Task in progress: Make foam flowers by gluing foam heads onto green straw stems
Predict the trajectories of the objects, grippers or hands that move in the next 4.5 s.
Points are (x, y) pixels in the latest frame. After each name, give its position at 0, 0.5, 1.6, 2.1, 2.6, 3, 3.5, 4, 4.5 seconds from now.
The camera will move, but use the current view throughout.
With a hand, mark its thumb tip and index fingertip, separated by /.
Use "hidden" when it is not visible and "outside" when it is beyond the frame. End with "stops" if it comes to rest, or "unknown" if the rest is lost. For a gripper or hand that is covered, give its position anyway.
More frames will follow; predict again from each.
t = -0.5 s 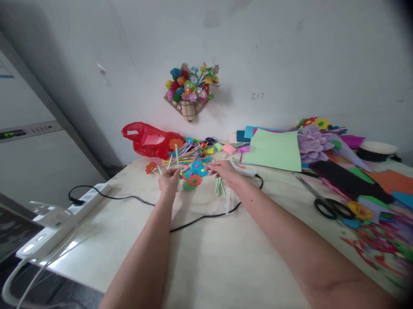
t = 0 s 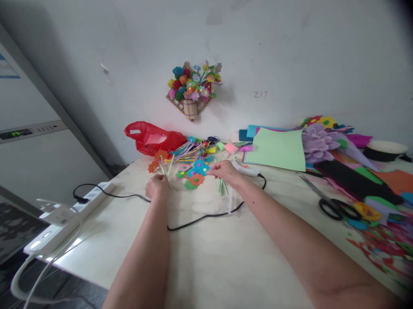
green foam flower with pink center: (190, 185) (190, 185) (190, 185) (190, 185) (190, 185) (190, 178) (204, 178) (205, 169) (208, 173)
orange foam flower with green center: (197, 179) (197, 179) (198, 177) (196, 176) (195, 175) (192, 173) stops
left hand: (165, 177)/(165, 178) (186, 173)/(182, 175) (196, 178)/(191, 179) unknown
right hand: (206, 172)/(210, 174) (199, 184)/(214, 194) (216, 172)/(217, 175) (216, 172)/(217, 174) (216, 172)/(218, 175) (216, 172)/(218, 175) (205, 174)/(205, 172) (209, 165)/(210, 167) (213, 169)/(213, 171)

